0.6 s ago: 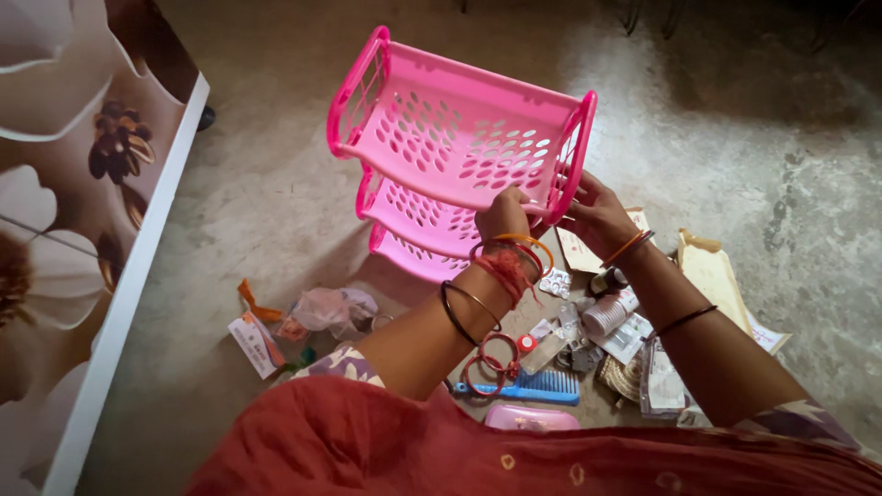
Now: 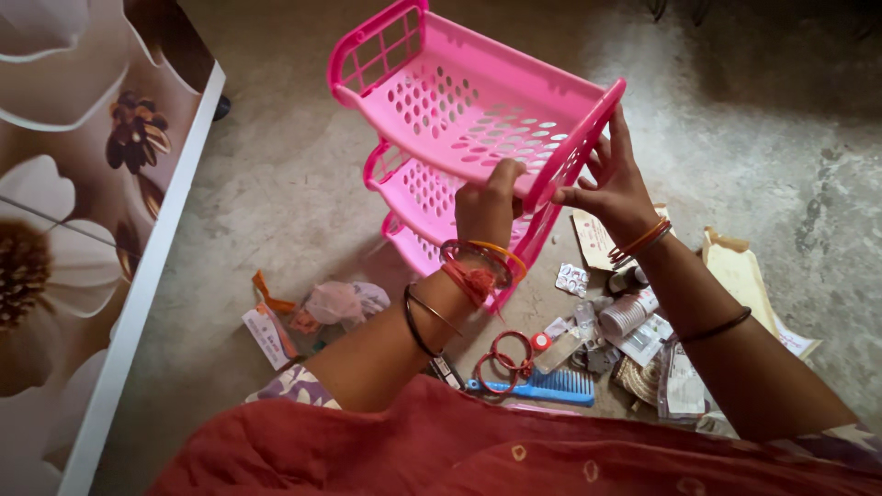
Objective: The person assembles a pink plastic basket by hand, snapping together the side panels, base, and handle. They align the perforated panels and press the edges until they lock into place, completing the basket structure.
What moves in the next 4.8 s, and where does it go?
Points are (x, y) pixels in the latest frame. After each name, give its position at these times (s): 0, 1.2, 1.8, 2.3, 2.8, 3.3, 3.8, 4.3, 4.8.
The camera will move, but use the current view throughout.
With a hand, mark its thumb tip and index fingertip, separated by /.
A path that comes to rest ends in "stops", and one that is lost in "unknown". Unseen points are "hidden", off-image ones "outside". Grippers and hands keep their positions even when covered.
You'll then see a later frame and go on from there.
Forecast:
pink plastic tiered basket rack: (471, 141) (462, 122) (466, 132) (444, 144) (445, 138) (463, 146) (507, 162) (494, 175) (488, 168)
left hand: (513, 163)/(529, 175) (502, 172)/(516, 180) (491, 209)/(496, 222) (441, 206)/(434, 247) (418, 167)/(426, 218) (383, 98)/(327, 54) (385, 132)/(386, 99) (381, 146)/(396, 131) (385, 163)/(398, 123)
right hand: (555, 202)/(618, 95) (534, 198)/(607, 99) (581, 162)/(578, 136) (553, 184)/(550, 170) (550, 184)/(554, 172) (578, 173)/(579, 161) (633, 142)/(630, 123) (455, 203)/(459, 157) (448, 188)/(440, 175)

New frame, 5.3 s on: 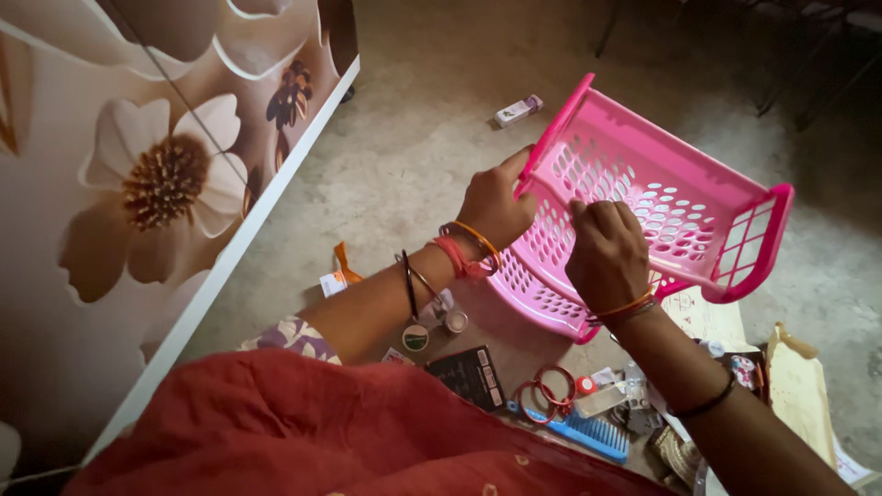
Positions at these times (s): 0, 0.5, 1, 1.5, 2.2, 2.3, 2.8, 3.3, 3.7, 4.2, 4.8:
pink plastic tiered basket rack: (626, 211) (626, 213) (632, 213) (624, 217) (636, 213) (632, 212) (642, 230) (629, 238) (634, 237) (636, 241) (628, 230)
left hand: (529, 189)/(538, 144) (523, 183)/(532, 137) (528, 193)/(543, 150) (534, 187)/(550, 150) (539, 183)/(535, 169) (539, 183)/(535, 168) (542, 193)/(537, 173) (590, 138)/(580, 134) (585, 142)/(584, 145) (593, 136)/(593, 130) (537, 120)/(541, 169)
right hand: (581, 221)/(572, 202) (571, 206)/(576, 193) (577, 204)/(580, 201) (576, 207)/(577, 200) (577, 203)/(580, 197) (578, 203)/(580, 194) (575, 241)/(576, 224) (624, 143)/(624, 122) (626, 141)/(620, 139) (622, 140)/(617, 136) (553, 236)/(561, 211)

